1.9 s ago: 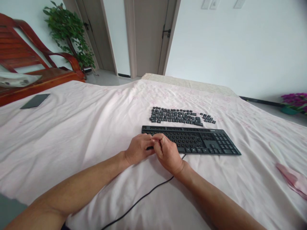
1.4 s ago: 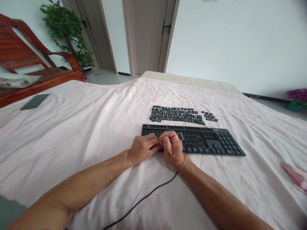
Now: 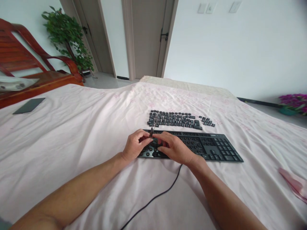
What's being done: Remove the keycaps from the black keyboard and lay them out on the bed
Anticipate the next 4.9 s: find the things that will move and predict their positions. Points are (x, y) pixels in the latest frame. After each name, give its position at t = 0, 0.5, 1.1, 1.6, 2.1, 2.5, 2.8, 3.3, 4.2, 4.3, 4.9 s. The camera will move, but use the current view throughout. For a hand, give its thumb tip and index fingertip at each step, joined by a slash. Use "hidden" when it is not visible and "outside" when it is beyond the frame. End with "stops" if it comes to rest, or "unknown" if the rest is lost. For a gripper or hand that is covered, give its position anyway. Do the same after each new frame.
wire keycap puller: (152, 133) (144, 124) (145, 125) (145, 125) (150, 127) (175, 135) (188, 145) (185, 147) (183, 149) (184, 148) (186, 148)
small black keycap: (155, 148) (152, 152) (164, 125) (162, 126) stops
left hand: (152, 139)/(150, 138) (147, 132)/(146, 131) (148, 133)/(147, 132) (148, 133)/(148, 133) (151, 136)/(150, 136) (164, 147)/(163, 142) (170, 162)/(171, 147) (172, 162)/(171, 150) (175, 156)/(170, 155) stops
right hand: (160, 147)/(151, 137) (154, 154)/(152, 156) (166, 125)/(165, 125) (165, 125)/(164, 125) (163, 125)/(162, 123) (167, 140)/(167, 142) (184, 145)/(181, 150) (180, 150)/(177, 153) (174, 150)/(173, 152) (175, 151)/(173, 152) (175, 148)/(173, 150)

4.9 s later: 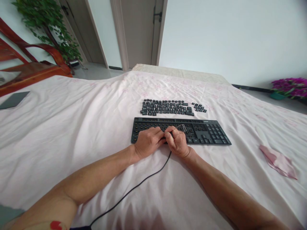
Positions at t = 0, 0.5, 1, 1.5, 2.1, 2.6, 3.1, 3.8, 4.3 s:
wire keycap puller: (176, 132) (159, 122) (150, 123) (145, 121) (144, 121) (144, 121) (145, 121) (174, 126) (199, 125)
black spacebar keycap: (161, 139) (161, 139) (165, 135) (165, 114) (166, 115) (166, 115) (166, 115) (169, 115) (169, 115)
left hand: (166, 139)/(161, 138) (160, 128)/(159, 129) (155, 126)/(156, 126) (148, 119)/(153, 117) (149, 119)/(153, 118) (150, 120)/(153, 119) (150, 119)/(153, 119) (178, 131)/(178, 131) (174, 136)/(177, 136)
right hand: (166, 132)/(164, 134) (163, 131)/(160, 130) (164, 130)/(162, 129) (172, 117)/(170, 118) (172, 113)/(169, 114) (172, 113)/(170, 114) (172, 112)/(170, 113) (183, 119)/(177, 122) (197, 121)/(192, 124)

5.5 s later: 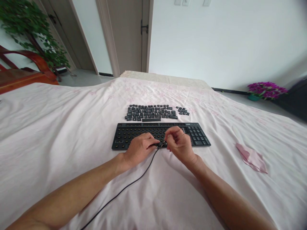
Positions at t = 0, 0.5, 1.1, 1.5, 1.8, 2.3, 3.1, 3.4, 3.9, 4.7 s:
wire keycap puller: (171, 136) (165, 138) (165, 140) (170, 143) (173, 138) (173, 139) (150, 126) (149, 134) (142, 125) (142, 125)
small black keycap: (160, 145) hidden hidden hidden hidden hidden (158, 134) (158, 134) (167, 122) (165, 119)
left hand: (156, 147)/(160, 143) (158, 146)/(159, 145) (161, 145)/(158, 145) (162, 146)/(161, 145) (163, 146)/(160, 145) (163, 147)/(161, 146) (157, 133)/(157, 133) (156, 133)/(158, 134) (148, 124)/(150, 126) (147, 124)/(149, 127)
right hand: (168, 135)/(167, 135) (162, 136)/(159, 137) (161, 139)/(158, 138) (164, 141)/(161, 142) (164, 139)/(160, 138) (163, 139)/(159, 136) (160, 133)/(156, 131) (160, 134)/(156, 132) (171, 123)/(168, 123) (168, 120)/(166, 119)

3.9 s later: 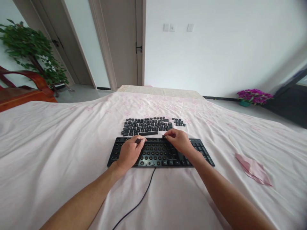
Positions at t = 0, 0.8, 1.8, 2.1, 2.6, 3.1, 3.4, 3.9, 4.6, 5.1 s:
wire keycap puller: (138, 141) (139, 141) (158, 143) (177, 145) (174, 153) (170, 156) (164, 156) (169, 155) (165, 147) (153, 148)
small black keycap: (165, 163) (165, 163) (165, 163) (165, 163) (165, 163) hidden hidden hidden hidden (162, 152)
left hand: (144, 140)/(146, 142) (143, 140)/(146, 143) (162, 149)/(162, 146) (158, 159)/(161, 154) (160, 165)/(163, 158) (162, 165)/(163, 163) (162, 163)/(158, 164) (168, 163)/(164, 162) (165, 155)/(163, 154) (159, 150)/(159, 151)
right hand: (167, 137)/(165, 137) (165, 133)/(163, 132) (162, 141)/(162, 145) (174, 143)/(172, 139) (168, 153)/(169, 152) (163, 159)/(163, 160) (158, 161)/(158, 163) (165, 161)/(164, 158) (169, 153)/(163, 148) (165, 155)/(160, 152)

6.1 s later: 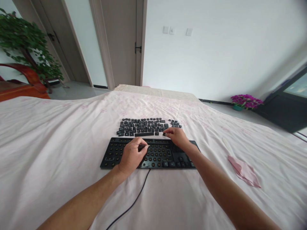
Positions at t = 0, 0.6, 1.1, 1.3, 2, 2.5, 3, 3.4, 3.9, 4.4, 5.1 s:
wire keycap puller: (141, 148) (142, 147) (142, 146) (142, 146) (175, 153) (175, 156) (173, 158) (170, 155) (171, 155) (178, 156) (152, 151)
small black keycap: (166, 164) (166, 164) (166, 164) (166, 164) (166, 164) (166, 164) (166, 164) hidden hidden hidden (162, 153)
left hand: (145, 146)/(146, 148) (146, 146)/(147, 147) (146, 145)/(147, 147) (146, 145)/(147, 146) (163, 169)/(164, 153) (163, 170)/(164, 159) (165, 169)/(165, 161) (165, 169)/(165, 162) (166, 168)/(166, 163) (171, 166)/(168, 166) (160, 152)/(160, 153)
right hand: (166, 134)/(164, 133) (164, 133)/(161, 132) (164, 133)/(162, 132) (164, 130)/(162, 130) (175, 148)/(176, 153) (175, 154)/(175, 162) (174, 156)/(172, 161) (169, 156)/(168, 161) (168, 155)/(168, 160) (174, 157)/(170, 163) (164, 154)/(160, 152)

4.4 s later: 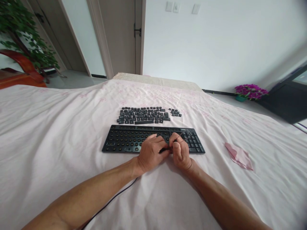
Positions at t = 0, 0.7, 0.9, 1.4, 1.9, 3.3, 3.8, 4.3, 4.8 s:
wire keycap puller: (177, 141) (152, 137) (153, 142) (154, 141) (146, 135) (147, 136) (153, 135) (168, 132) (181, 142)
small black keycap: hidden (161, 139) (163, 139) (164, 137) (171, 134) (166, 121) stops
left hand: (169, 150)/(167, 150) (159, 137)/(160, 138) (160, 140)/(161, 141) (158, 137)/(161, 138) (152, 132)/(155, 133) (153, 133)/(155, 135) (158, 136)/(158, 137) (169, 138)/(167, 140) (168, 151)/(170, 144)
right hand: (172, 142)/(169, 147) (163, 140)/(159, 138) (164, 140)/(160, 138) (166, 140)/(163, 135) (174, 137)/(171, 135) (169, 121)/(167, 119) (156, 139)/(153, 128) (170, 131)/(170, 133) (182, 138)/(183, 143)

